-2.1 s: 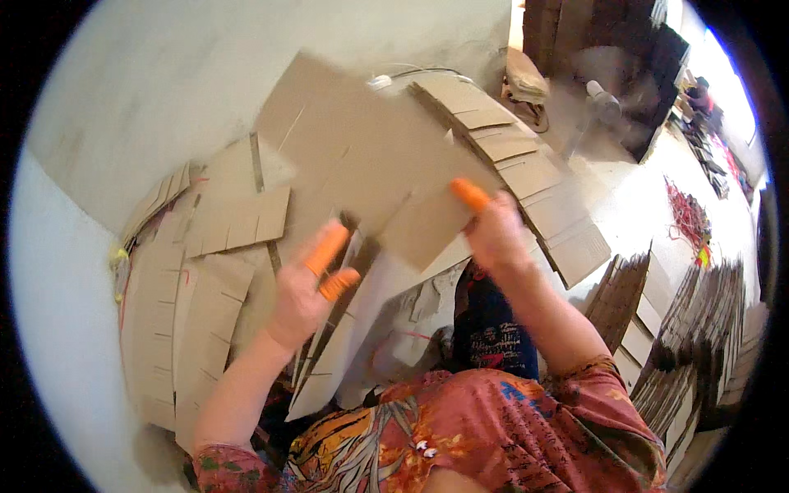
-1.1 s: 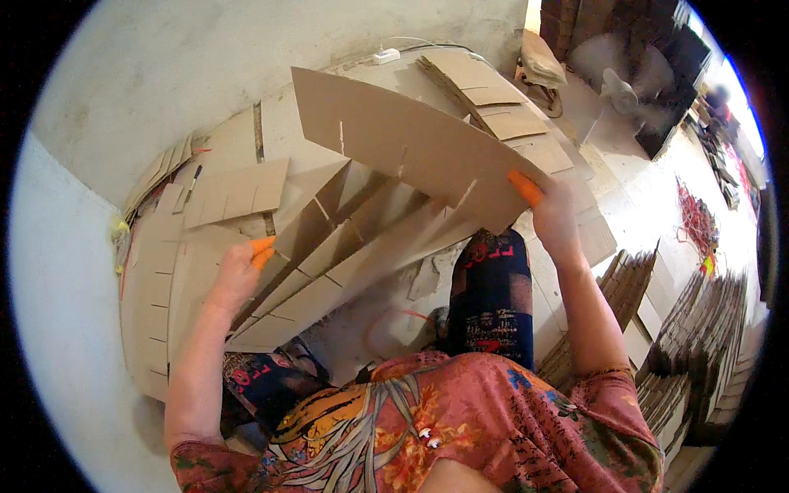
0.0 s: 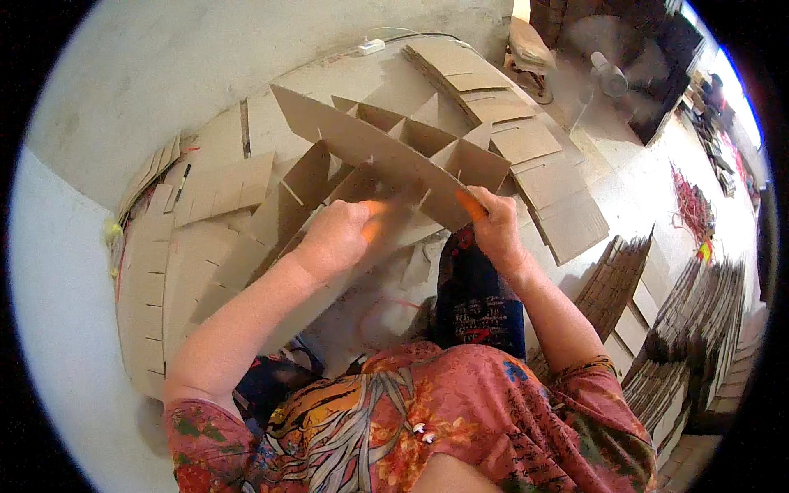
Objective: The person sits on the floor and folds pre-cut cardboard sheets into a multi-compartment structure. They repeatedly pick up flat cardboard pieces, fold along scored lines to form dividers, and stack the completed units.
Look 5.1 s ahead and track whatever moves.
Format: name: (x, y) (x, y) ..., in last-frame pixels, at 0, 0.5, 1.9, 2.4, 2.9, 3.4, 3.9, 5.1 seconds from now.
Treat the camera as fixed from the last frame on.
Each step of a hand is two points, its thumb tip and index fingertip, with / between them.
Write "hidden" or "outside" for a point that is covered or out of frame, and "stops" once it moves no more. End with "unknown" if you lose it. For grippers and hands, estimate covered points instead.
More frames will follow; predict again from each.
cardboard divider grid: (351, 203) (361, 207) (355, 220) (316, 218) (318, 178) (343, 182) stops
short slotted cardboard strip: (376, 154) (383, 157) (384, 173) (371, 163) (357, 139) (366, 139) stops
short slotted cardboard strip: (224, 190) (224, 190) (224, 190) (224, 190) (224, 190) (213, 190) (208, 215) (209, 215)
left hand: (376, 228)/(380, 210) (394, 231)/(392, 209) (305, 177)/(294, 169) (299, 154)/(291, 166) (257, 201)/(255, 190) (239, 209)/(240, 202) (217, 286)/(212, 264) (229, 285)/(221, 266)
right hand: (469, 198)/(463, 190) (470, 209)/(468, 195) (469, 219)/(443, 181) (448, 190)/(417, 157) (423, 154)/(412, 118) (552, 275)/(568, 265) (572, 244)/(568, 238) (480, 269)/(498, 249)

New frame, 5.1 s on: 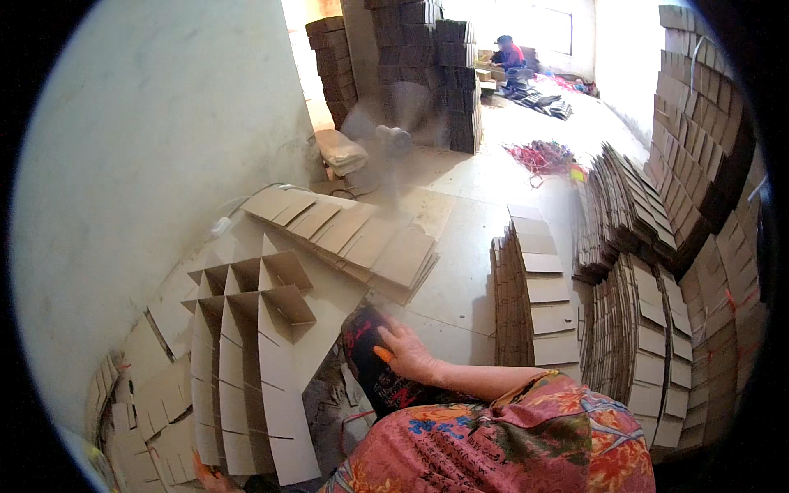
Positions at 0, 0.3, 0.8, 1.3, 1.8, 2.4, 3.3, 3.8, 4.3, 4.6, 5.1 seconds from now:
cardboard divider grid: (247, 351) (247, 351) (247, 351) (247, 351) (247, 351) (229, 390) (243, 370) (241, 372) (244, 360) (237, 361) (222, 360)
short slotted cardboard strip: (247, 308) (247, 308) (247, 308) (247, 308) (247, 308) (247, 308) (247, 308) (241, 314) (233, 317) (219, 315) (186, 337)
short slotted cardboard strip: (166, 407) (159, 405) (164, 406) (193, 397) (196, 316) (197, 317) (234, 339) (225, 349) (236, 355) (229, 346) (218, 343)
left hand: (212, 464)/(196, 452) (211, 461)/(200, 457) (202, 469)/(195, 459) (257, 459)/(234, 439) (197, 437)/(176, 425) (201, 462)/(195, 453) (204, 465)/(197, 457) (200, 386)/(190, 379) (203, 372)/(205, 371) (191, 399)/(184, 389) (174, 395)/(172, 388)
right hand: (378, 350)/(380, 328) (371, 358)/(373, 336) (366, 357)/(366, 334) (267, 418)/(249, 398) (282, 291)/(273, 282) (276, 295)/(269, 289) (305, 326)/(299, 319) (296, 334)/(263, 318) (301, 327)/(268, 321) (294, 313)/(263, 309) (256, 316)/(240, 296)

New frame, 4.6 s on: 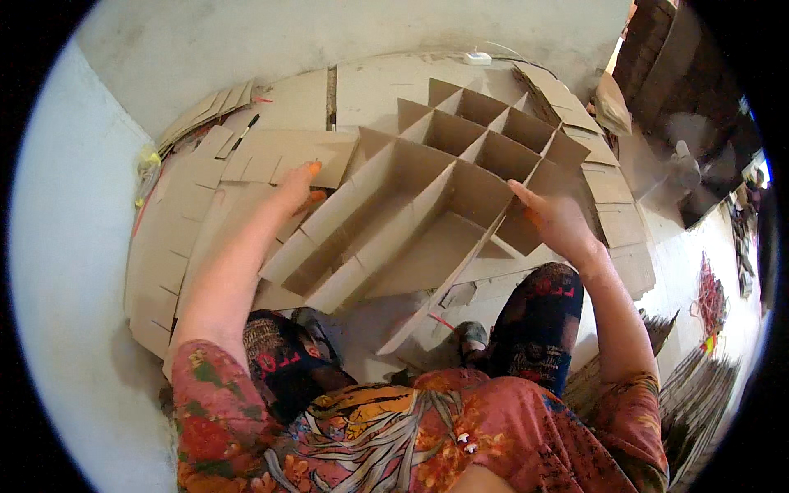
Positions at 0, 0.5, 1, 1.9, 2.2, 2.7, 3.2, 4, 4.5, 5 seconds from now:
cardboard divider grid: (425, 197) (426, 191) (426, 191) (426, 191) (426, 191) (465, 184) (468, 187) (437, 188) (432, 191) (490, 152)
short slotted cardboard strip: (478, 148) (508, 166) (508, 166) (508, 166) (508, 166) (509, 174) (512, 166) (486, 142) (489, 137) (512, 142)
short slotted cardboard strip: (444, 182) (458, 177) (458, 177) (458, 177) (458, 177) (467, 177) (471, 175) (468, 172) (463, 166) (460, 168)
short slotted cardboard strip: (284, 157) (269, 154) (350, 164) (449, 183) (433, 200) (429, 207) (439, 210) (429, 215) (427, 210) (425, 207)
short slotted cardboard strip: hidden hidden (262, 189) (262, 189) (262, 189) (262, 189) (262, 189) (262, 189) (251, 175) (356, 237)
left hand: (320, 183)/(320, 167) (304, 165)/(307, 157) (373, 194)/(391, 166) (325, 127)/(325, 123) (335, 157)/(335, 156) (404, 243)/(393, 220) (430, 287)/(423, 277) (344, 176)/(332, 158) (308, 160)/(307, 158) (404, 291)/(419, 265)
right hand: (531, 215)/(509, 182) (516, 190)/(524, 156) (498, 178)/(481, 169) (551, 226)/(545, 214) (527, 247)/(525, 242) (520, 253)/(517, 245) (520, 257)/(517, 250) (525, 254)/(524, 247) (507, 246)/(515, 224) (485, 222)/(483, 184)

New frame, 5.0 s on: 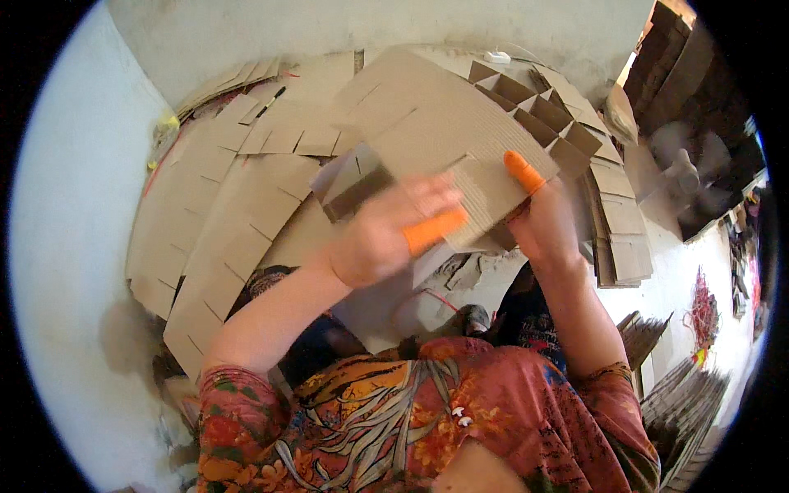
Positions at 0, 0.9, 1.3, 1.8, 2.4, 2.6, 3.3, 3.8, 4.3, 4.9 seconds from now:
cardboard divider grid: (518, 123) (518, 123) (471, 154) (472, 159) (476, 146) (464, 145) (480, 171) (549, 159) (608, 171) (605, 169)
short slotted cardboard strip: (536, 117) (536, 117) (516, 122) (513, 124) (509, 121) (505, 117) (502, 121) hidden hidden hidden
short slotted cardboard strip: (453, 174) (453, 164) (453, 162) (454, 164) (396, 128) (410, 139) (464, 193) hidden hidden hidden
short slotted cardboard strip: (438, 142) (409, 197) (420, 193) (422, 205) (373, 230) (367, 221) (486, 265) hidden hidden hidden
short slotted cardboard strip: (290, 132) (290, 132) (290, 132) (290, 132) (290, 132) (290, 132) (290, 132) (290, 132) (290, 132) (307, 124)
left hand: (438, 236)/(456, 209) (316, 155)/(320, 144) (364, 258)/(353, 236) (413, 275)/(411, 265) (331, 217)/(309, 197) (333, 208)/(319, 194) (407, 259)/(397, 226) (442, 300)/(448, 276) (423, 278)/(428, 261) (333, 140)/(336, 137)
right hand: (511, 182)/(509, 152) (494, 240)/(492, 237) (504, 240)/(497, 197) (514, 256)/(500, 216) (434, 196)/(427, 141) (441, 198)/(416, 153) (502, 221)/(534, 198) (570, 220)/(567, 190) (605, 223)/(609, 205) (497, 271)/(501, 244)

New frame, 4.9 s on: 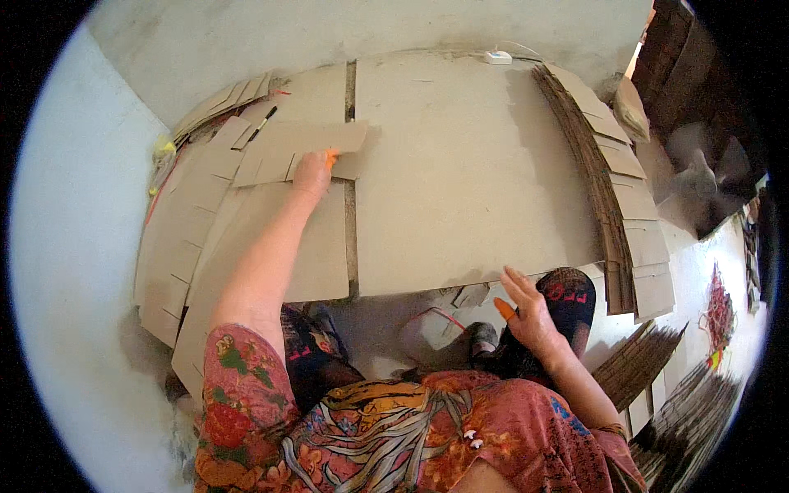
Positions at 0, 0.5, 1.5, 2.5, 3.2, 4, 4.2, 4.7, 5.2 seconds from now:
short slotted cardboard strip: (300, 152) (476, 200) (411, 217) (436, 229) (450, 252) (435, 219) (451, 233) (435, 251) (447, 246)
long slotted cardboard strip: (228, 265) (228, 265) (259, 261) (386, 351) (413, 349) (404, 366) (420, 364) (410, 358) (417, 362)
long slotted cardboard strip: hidden hidden hidden (326, 254) (326, 254) (340, 317) (365, 332) (356, 335) (368, 335)
long slotted cardboard strip: hidden hidden hidden hidden hidden (256, 241) (256, 241) (256, 241) (254, 270)
left hand: (331, 162)/(336, 158) (398, 217)/(388, 189) (282, 220)/(272, 224) (443, 291)/(443, 284) (410, 262)/(406, 244) (377, 232)/(373, 228) (399, 257)/(401, 254) (314, 236)/(298, 214) (272, 230)/(262, 233)
right hand: (501, 303)/(506, 274) (515, 264)/(510, 253) (496, 286)/(493, 277) (520, 283)/(517, 273) (505, 300)/(527, 259) (510, 274)/(494, 244) (515, 274)/(501, 252) (498, 271)/(480, 247) (502, 277)/(487, 246)

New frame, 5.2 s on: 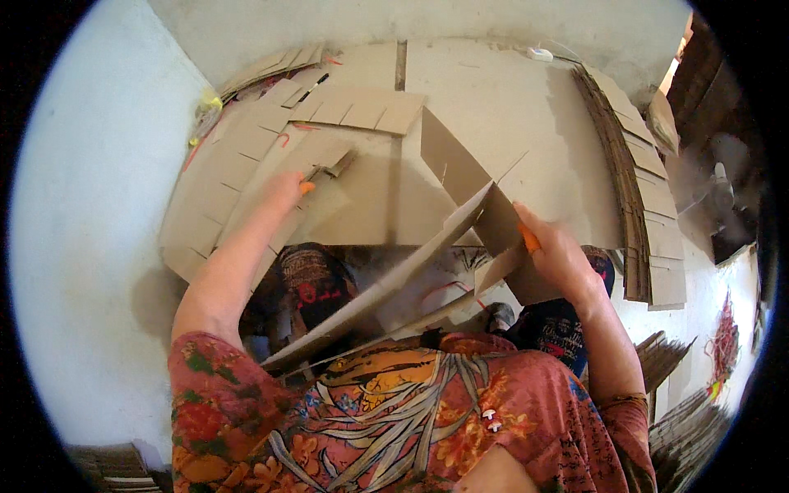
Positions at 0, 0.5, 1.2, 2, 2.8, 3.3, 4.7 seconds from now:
short slotted cardboard strip: (481, 197) (473, 186) (518, 155) (598, 158) (587, 148) (582, 143) (593, 157)
long slotted cardboard strip: (444, 308) (437, 307) (471, 257) (465, 237) (465, 237) (473, 234) (497, 268)
long slotted cardboard strip: (401, 274) (406, 259) (452, 218) (464, 206) (464, 206) (485, 190) (503, 213)
long slotted cardboard strip: (290, 216) (333, 254) (424, 191) (430, 210) (446, 166) (468, 159) (476, 170)
short slotted cardboard strip: (355, 108) (355, 108) (355, 108) (497, 102) (589, 138) (571, 167) (568, 165)
left hand: (308, 185)/(298, 187) (408, 158)/(396, 167) (377, 145)/(379, 133) (471, 142)/(487, 114) (416, 170)/(420, 158) (425, 162)/(428, 145) (536, 185)/(525, 164)
right hand: (528, 234)/(517, 203) (537, 239)/(518, 203) (569, 173)/(553, 152) (566, 129)/(544, 125) (637, 203)/(633, 196) (611, 227)/(609, 223) (604, 237)/(610, 220)

